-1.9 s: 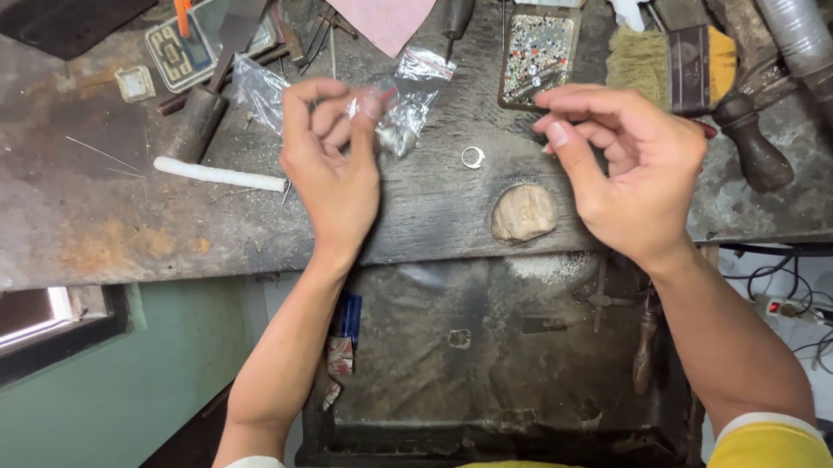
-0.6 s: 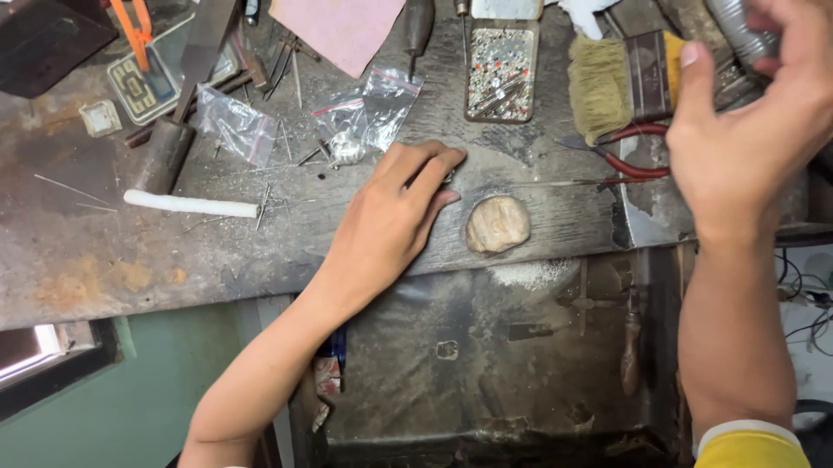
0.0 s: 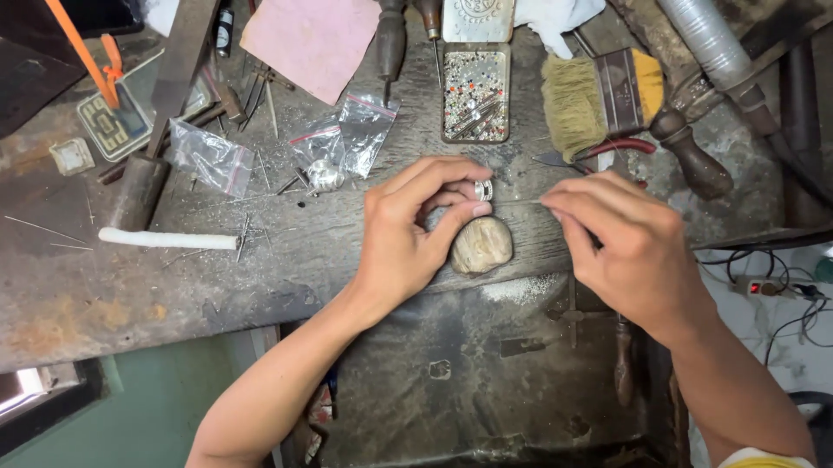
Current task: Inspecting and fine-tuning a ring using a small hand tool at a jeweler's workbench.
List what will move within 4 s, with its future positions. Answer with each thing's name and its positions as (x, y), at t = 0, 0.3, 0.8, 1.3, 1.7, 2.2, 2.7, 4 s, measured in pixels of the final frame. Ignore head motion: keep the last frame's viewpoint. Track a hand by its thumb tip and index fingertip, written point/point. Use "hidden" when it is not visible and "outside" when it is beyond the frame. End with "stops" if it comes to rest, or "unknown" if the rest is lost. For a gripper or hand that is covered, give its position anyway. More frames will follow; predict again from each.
silver ring: (483, 191) (452, 183) (455, 195) (463, 197) stops
clear zip bag of tiny stones: (364, 133) (364, 133) (364, 133) (364, 133) (364, 133) (364, 133) (363, 123) (504, 156)
thin metal tweezers: (528, 202) (517, 209) (541, 169) (511, 150) (486, 135) (475, 179) (529, 140) (566, 163)
hinged metal tin of beads: (475, 95) (475, 95) (475, 95) (472, 97) (469, 88) (468, 93) (480, 64) (480, 64)
left hand: (488, 203)/(489, 176) (463, 190)/(460, 169) (457, 199)/(462, 180) (464, 205)/(469, 184) (461, 205)/(460, 177) (459, 209)/(458, 182) (394, 172)/(366, 145) (476, 156)/(481, 146)
right hand: (558, 202)/(546, 198) (555, 202)/(532, 198) (530, 173)/(535, 150) (518, 54)/(539, 43) (467, 146)/(466, 120) (474, 139)/(476, 141) (535, 109)/(504, 113) (506, 173)/(518, 154)

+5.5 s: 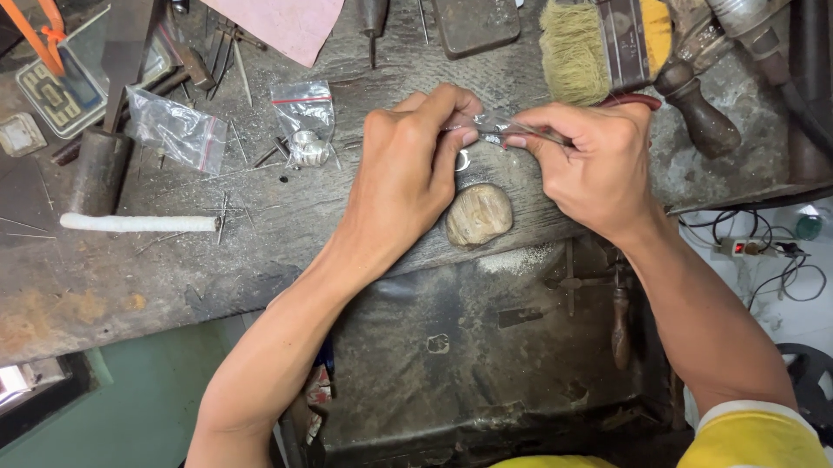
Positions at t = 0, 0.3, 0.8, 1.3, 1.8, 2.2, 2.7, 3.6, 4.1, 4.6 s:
clear zip bag of tiny stones: (492, 130) (492, 129) (503, 132) (491, 113) (461, 67) (452, 51) (488, 73) (499, 89) (457, 102) (452, 118)
thin metal tweezers: (547, 135) (544, 139) (544, 150) (583, 128) (547, 184) (546, 164) (593, 109) (590, 86) (536, 111) (536, 133)
left hand: (461, 127)/(475, 119) (462, 129)/(474, 118) (477, 129)/(485, 116) (461, 118)/(474, 96) (448, 100)/(434, 90) (439, 99)/(434, 55) (462, 113)/(462, 88) (463, 119)/(459, 121) (456, 103)/(453, 104) (466, 116)/(464, 110)
right hand: (510, 128)/(511, 125) (536, 124)/(513, 123) (563, 142)/(515, 118) (538, 128)/(541, 113) (561, 172)/(542, 139) (555, 145)/(525, 132) (527, 104)/(533, 95) (535, 78)/(535, 98) (475, 111)/(484, 114) (465, 118)/(477, 129)

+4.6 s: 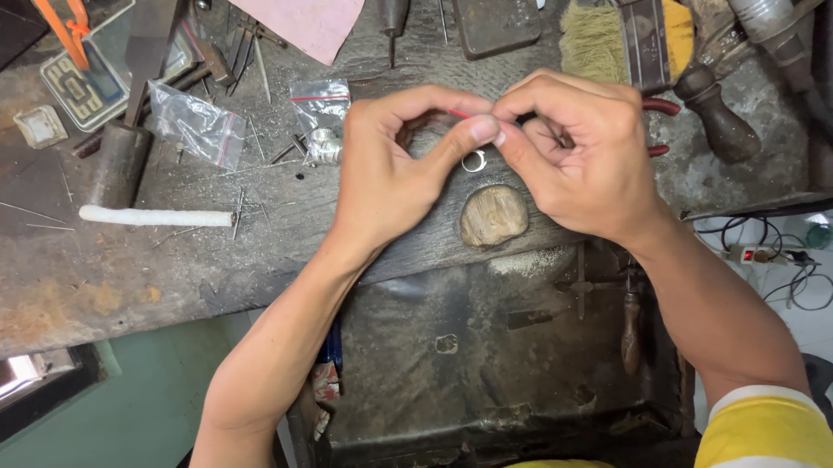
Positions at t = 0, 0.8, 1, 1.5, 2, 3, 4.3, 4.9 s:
silver ring: (474, 160) (474, 160) (474, 160) (474, 160) (480, 149) (468, 135) (521, 190) (519, 193)
clear zip bag of tiny stones: (471, 118) (349, 65) stops
thin metal tweezers: (560, 135) (526, 28) (531, 30) (578, 153) (562, 165) (553, 177) (550, 204) (540, 206)
left hand: (490, 116)/(487, 111) (165, 64)/(128, 17) (148, 59)/(118, 24) (447, 103)/(450, 95) (482, 153)/(479, 140) (481, 135)/(479, 125) (518, 193)/(537, 187) (527, 202)/(532, 186)
right hand: (487, 119)/(499, 130) (546, 26)/(520, 7) (557, 35)/(529, 15) (595, 163)/(572, 139) (581, 177)/(559, 156) (578, 190)/(552, 168) (570, 211)/(557, 198) (571, 208)/(548, 196)

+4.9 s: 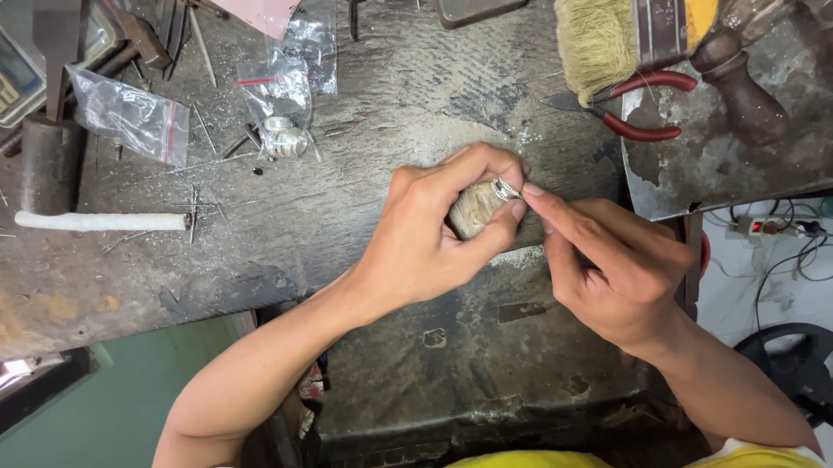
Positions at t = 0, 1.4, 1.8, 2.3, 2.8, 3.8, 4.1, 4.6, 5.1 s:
thin metal tweezers: (528, 203) (526, 202) (526, 201) (524, 201) (569, 173) (559, 160) (554, 157) (550, 165) (554, 165)
right hand: (565, 204)/(537, 194) (563, 205)/(529, 194) (560, 209)/(528, 194) (560, 217)/(525, 195) (587, 186)/(570, 157) (576, 170)/(557, 145) (577, 173)/(554, 144) (580, 182)/(549, 154) (581, 180)/(555, 148)

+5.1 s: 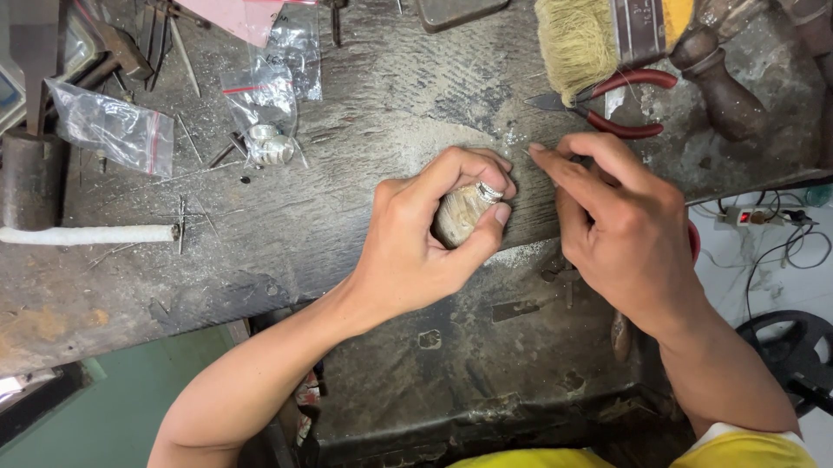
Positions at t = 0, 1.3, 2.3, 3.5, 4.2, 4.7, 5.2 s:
thin metal tweezers: (539, 164) (509, 200) (508, 200) hidden (527, 10) (524, 12) (545, 163)
right hand: (567, 178)/(539, 147) (550, 201)/(514, 192) (546, 202)/(513, 192) unknown

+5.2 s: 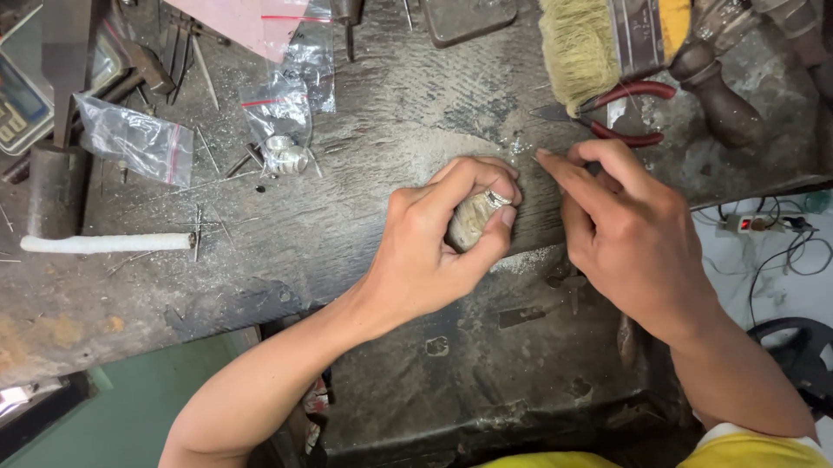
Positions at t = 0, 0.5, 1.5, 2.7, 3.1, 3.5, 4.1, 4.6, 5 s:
thin metal tweezers: (547, 170) (543, 163) (543, 159) (518, 203) stops
right hand: (574, 187)/(544, 154) (566, 176)/(542, 152) (569, 172)/(550, 151) (558, 209)/(525, 199) (554, 209)/(525, 199) (555, 209)/(525, 199) (549, 212)/(521, 200) (556, 209)/(521, 199) (552, 217)/(519, 202)

